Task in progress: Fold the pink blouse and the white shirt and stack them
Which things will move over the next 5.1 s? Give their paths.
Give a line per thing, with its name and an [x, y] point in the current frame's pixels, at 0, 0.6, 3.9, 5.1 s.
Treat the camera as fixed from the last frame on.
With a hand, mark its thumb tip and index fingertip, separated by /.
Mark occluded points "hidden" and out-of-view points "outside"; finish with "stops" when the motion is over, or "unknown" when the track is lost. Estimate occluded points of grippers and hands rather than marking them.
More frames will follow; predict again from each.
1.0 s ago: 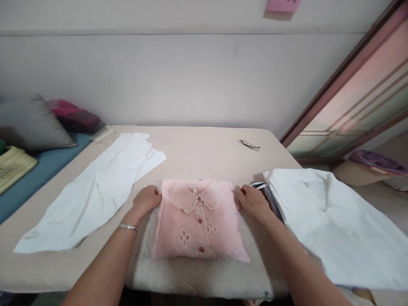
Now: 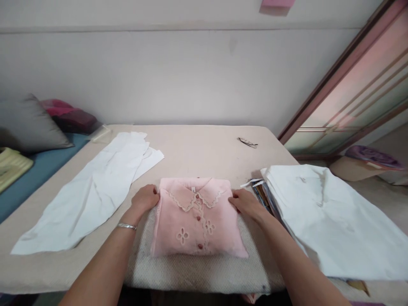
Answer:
pink blouse: [198, 218] [201, 221] [326, 210] [316, 213]
left hand: [156, 196]/[156, 196] [155, 194]/[153, 201] [290, 193]/[276, 192] [184, 220]/[185, 214]
right hand: [231, 199]/[233, 205] [227, 202]/[234, 206] [390, 199]/[388, 201] unknown

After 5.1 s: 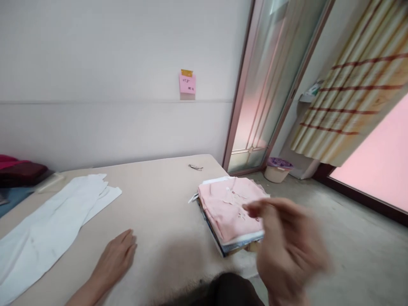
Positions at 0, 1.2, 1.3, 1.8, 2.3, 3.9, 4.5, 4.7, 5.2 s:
pink blouse: [233, 208] [233, 208] [236, 211] [239, 213] [237, 214] [236, 213] [236, 215] [236, 220] [235, 214]
left hand: [133, 244]/[136, 240] [190, 205]/[189, 207] [201, 194]/[202, 196] [214, 194]/[214, 196] [205, 190]/[204, 194] [211, 184]/[207, 187] [206, 183]/[200, 183] [225, 192]/[224, 185] [218, 191]/[217, 187]

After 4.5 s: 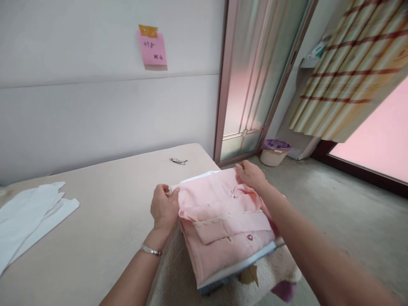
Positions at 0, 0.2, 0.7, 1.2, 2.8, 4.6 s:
pink blouse: [224, 221] [223, 227] [222, 222] [224, 219] [214, 212] [217, 225]
left hand: [179, 188]/[173, 186] [204, 198]/[204, 187] [194, 197]/[195, 191] [199, 223]/[207, 218] [243, 254]/[228, 214] [180, 206]/[172, 214]
right hand: [234, 166]/[235, 171] [215, 177]/[213, 169] [229, 173]/[222, 169] [257, 208]/[245, 206] [217, 195]/[220, 181] unknown

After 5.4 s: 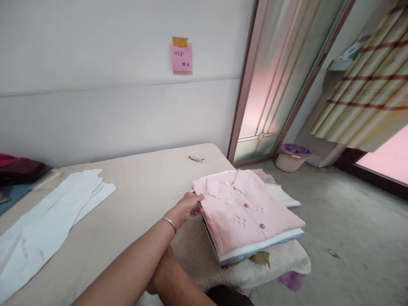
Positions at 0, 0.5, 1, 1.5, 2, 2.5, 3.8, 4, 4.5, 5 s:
pink blouse: [245, 208] [138, 223] stops
white long-sleeved shirt: [50, 219] [50, 219] outside [16, 258] [17, 261] [20, 250] [47, 243] [46, 243] outside hidden
left hand: [205, 195]/[202, 199] [134, 220]/[133, 226] [33, 260]/[42, 257] [131, 254]/[129, 260] [130, 252]/[134, 256] [72, 276]/[85, 253] [60, 282]/[73, 270] [60, 286]/[72, 275] [12, 302]/[18, 304] unknown

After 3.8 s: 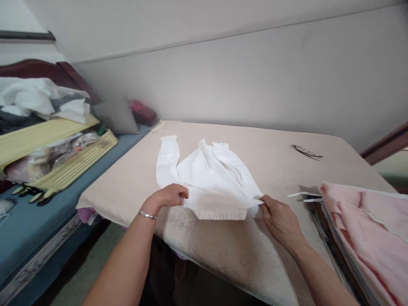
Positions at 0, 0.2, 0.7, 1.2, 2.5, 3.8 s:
white long-sleeved shirt: [209, 180] [208, 179] [184, 269] hidden [233, 171] [210, 186]
left hand: [180, 204]/[186, 200] [180, 206]/[185, 203] [168, 202]/[169, 205] unknown
right hand: [264, 203]/[260, 206] [264, 202]/[262, 204] [295, 248]/[288, 245] unknown

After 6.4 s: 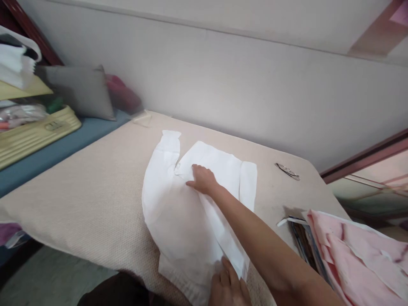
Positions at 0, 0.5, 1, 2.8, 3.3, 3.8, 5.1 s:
white long-sleeved shirt: [194, 212] [193, 210] [199, 203] [197, 208] [195, 208] [197, 207] [203, 200]
left hand: [240, 291]/[237, 274] [225, 284]/[222, 272] [216, 240]/[213, 246] [245, 277]/[242, 277] [228, 259]/[232, 256] [236, 273]/[235, 271] [202, 209]/[195, 212]
right hand: [191, 178]/[194, 169] [203, 146]/[204, 145] [224, 187]/[233, 177] unknown

